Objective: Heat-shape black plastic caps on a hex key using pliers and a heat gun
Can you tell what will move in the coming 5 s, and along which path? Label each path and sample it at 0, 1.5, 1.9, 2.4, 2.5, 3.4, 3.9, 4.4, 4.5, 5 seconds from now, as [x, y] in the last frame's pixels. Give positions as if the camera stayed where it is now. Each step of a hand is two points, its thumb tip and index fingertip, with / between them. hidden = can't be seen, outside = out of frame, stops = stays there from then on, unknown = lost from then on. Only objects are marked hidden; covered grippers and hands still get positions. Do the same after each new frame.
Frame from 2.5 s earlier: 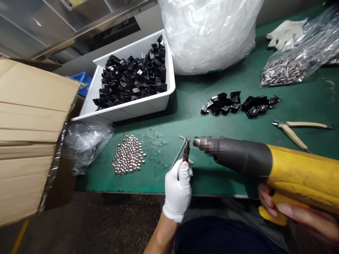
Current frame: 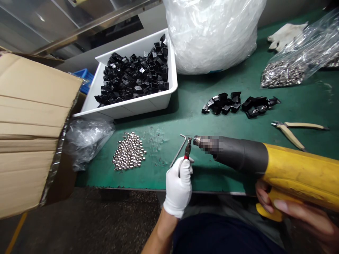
right hand: [276, 193]/[266, 190] [274, 194]/[266, 198] [276, 193]/[267, 197] [275, 194]/[267, 197] [276, 194]/[267, 197] [274, 195]/[266, 197] [275, 193]/[267, 194] [276, 194]/[266, 197] [276, 194]/[266, 195] [276, 194]/[268, 194]

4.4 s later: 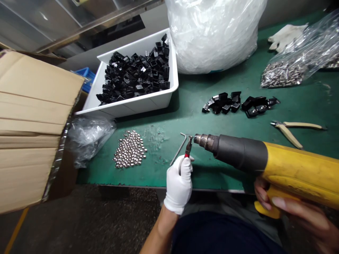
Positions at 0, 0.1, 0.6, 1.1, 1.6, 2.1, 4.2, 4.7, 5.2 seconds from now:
yellow heat gun: [279, 167] [279, 167] [279, 167] [279, 166] [279, 166] [279, 167] outside outside outside
right hand: [274, 191]/[264, 194] [274, 191]/[265, 192] [274, 190]/[266, 191] [272, 193]/[265, 193] [272, 191]/[265, 191] [272, 191]/[265, 191] outside outside [286, 135]/[294, 127]

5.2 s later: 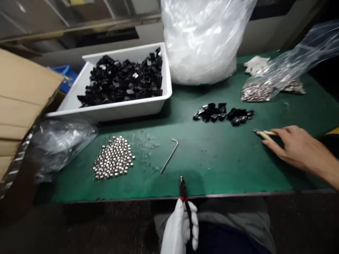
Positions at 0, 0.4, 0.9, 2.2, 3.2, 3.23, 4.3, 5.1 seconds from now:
cream-handled cutters: [268, 136] [202, 183] [189, 178] [188, 177] [193, 181] [193, 181] [189, 181] [190, 180]
right hand: [263, 141]/[269, 135] [203, 187]/[207, 191] [188, 180]/[201, 193] [188, 178]/[200, 191] [195, 186]/[200, 197] [196, 186]/[201, 197] [190, 183]/[198, 199] [193, 185]/[198, 197]

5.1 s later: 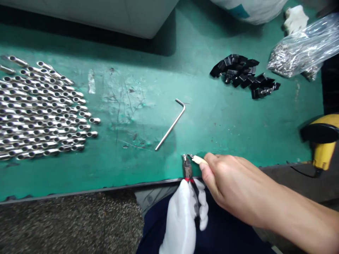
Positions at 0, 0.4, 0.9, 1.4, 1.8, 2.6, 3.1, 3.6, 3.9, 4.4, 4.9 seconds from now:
red and black pliers: [189, 180] [187, 180] [184, 183] [182, 183] [181, 184] [184, 183] [185, 183] [186, 182] [187, 183] [187, 181] [182, 183]
left hand: [186, 179]/[203, 190] [185, 178]/[202, 194] [178, 187]/[193, 197] [176, 185]/[192, 200] [175, 186]/[187, 198] [178, 181]/[197, 196] [179, 181]/[198, 196] [177, 182]/[197, 197] [180, 183]/[199, 193] [189, 181]/[199, 191] [177, 183]/[195, 196]
right hand: [205, 167]/[212, 181] [207, 166]/[211, 174] [204, 167]/[205, 157] [202, 167]/[201, 151] [203, 166]/[199, 149] [208, 169]/[209, 175] [202, 164]/[212, 179] [200, 159]/[211, 179] [200, 162]/[209, 177] [215, 179]/[208, 178] [205, 164]/[211, 179]

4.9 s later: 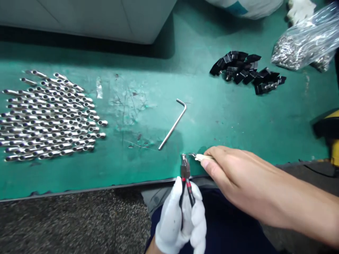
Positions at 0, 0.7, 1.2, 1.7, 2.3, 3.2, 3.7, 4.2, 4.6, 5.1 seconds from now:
red and black pliers: [186, 181] [187, 183] [188, 182] [188, 182] [187, 183] [190, 193] [192, 207] [187, 208] [180, 218] [163, 222]
cream-handled cutters: [203, 158] [198, 158] [195, 157] [195, 157] [195, 156] [205, 162] [245, 184] [258, 202] [241, 199] [208, 205]
small metal sleeve: [184, 157] [186, 158] [186, 159] [187, 160] [186, 159] [195, 167] [194, 172] [189, 172] [181, 175] [165, 176]
left hand: [182, 182]/[199, 194] [181, 182]/[187, 189] [181, 183]/[200, 196] [182, 183]/[203, 196] [182, 181]/[200, 198] [183, 185]/[200, 209] [183, 201]/[206, 233] [175, 202]/[182, 208] [178, 208]/[177, 252] [160, 219]/outside
right hand: [207, 162]/[214, 177] [201, 164]/[209, 178] [199, 159]/[215, 179] [202, 162]/[213, 176] [198, 160]/[213, 176] [207, 161]/[219, 180] [253, 184]/[245, 208] [281, 206]/[248, 223] [250, 191]/[228, 219] [206, 194]/[197, 226]

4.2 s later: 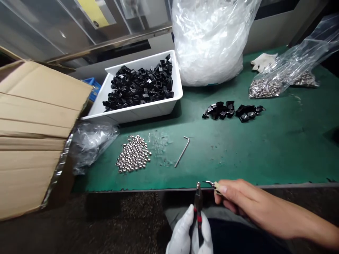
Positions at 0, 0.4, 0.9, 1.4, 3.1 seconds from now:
red and black pliers: [198, 214] [187, 211] [177, 210] [169, 207] hidden
cream-handled cutters: [218, 188] [210, 186] [190, 186] [201, 156] [180, 98]
small metal sleeve: [198, 185] [188, 183] [179, 182] [171, 182] hidden
left hand: [189, 208]/[193, 212] [186, 204]/[185, 234] [173, 203]/[173, 235] [170, 201]/[169, 226] unknown
right hand: [220, 183]/[220, 207] [208, 178]/[208, 203] [186, 177]/[187, 200] [200, 153]/[197, 171] [172, 106]/[179, 100]

